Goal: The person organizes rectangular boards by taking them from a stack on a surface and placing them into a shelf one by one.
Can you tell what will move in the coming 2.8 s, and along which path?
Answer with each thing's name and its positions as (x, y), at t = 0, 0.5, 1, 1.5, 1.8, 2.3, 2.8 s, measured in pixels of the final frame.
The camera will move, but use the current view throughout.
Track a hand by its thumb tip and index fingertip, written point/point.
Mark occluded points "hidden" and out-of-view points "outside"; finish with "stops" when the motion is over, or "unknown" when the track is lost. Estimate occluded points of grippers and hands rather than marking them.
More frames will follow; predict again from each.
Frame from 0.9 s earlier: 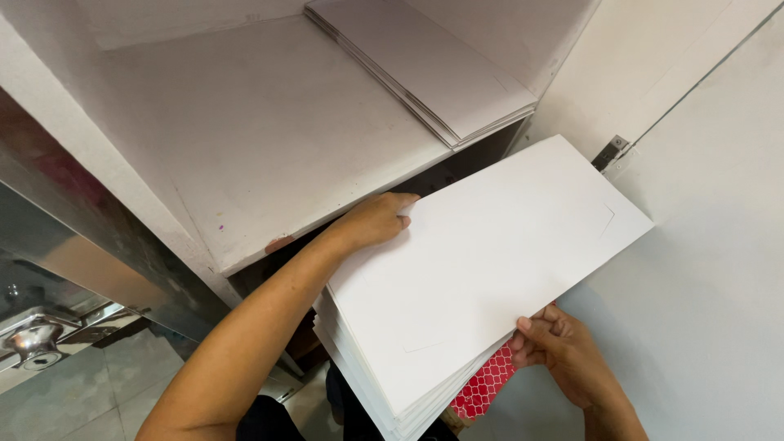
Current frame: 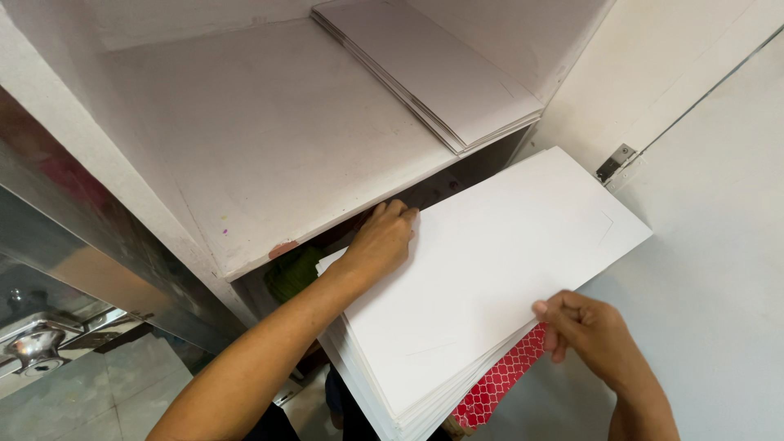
white rectangular board: (425, 69) (425, 69) (425, 69) (437, 53) (435, 82) (419, 92) (439, 114)
left hand: (404, 232)/(410, 230) (426, 212)/(432, 193) (425, 144)/(424, 126) (422, 120)/(428, 117) (405, 94)/(405, 110) (393, 115)/(374, 109) (393, 137)/(378, 119)
right hand: (535, 306)/(547, 337) (482, 166)/(490, 154) (458, 140)/(466, 115) (469, 114)/(460, 110) (439, 150)/(430, 143) (461, 131)/(453, 127) (500, 108)/(504, 104)

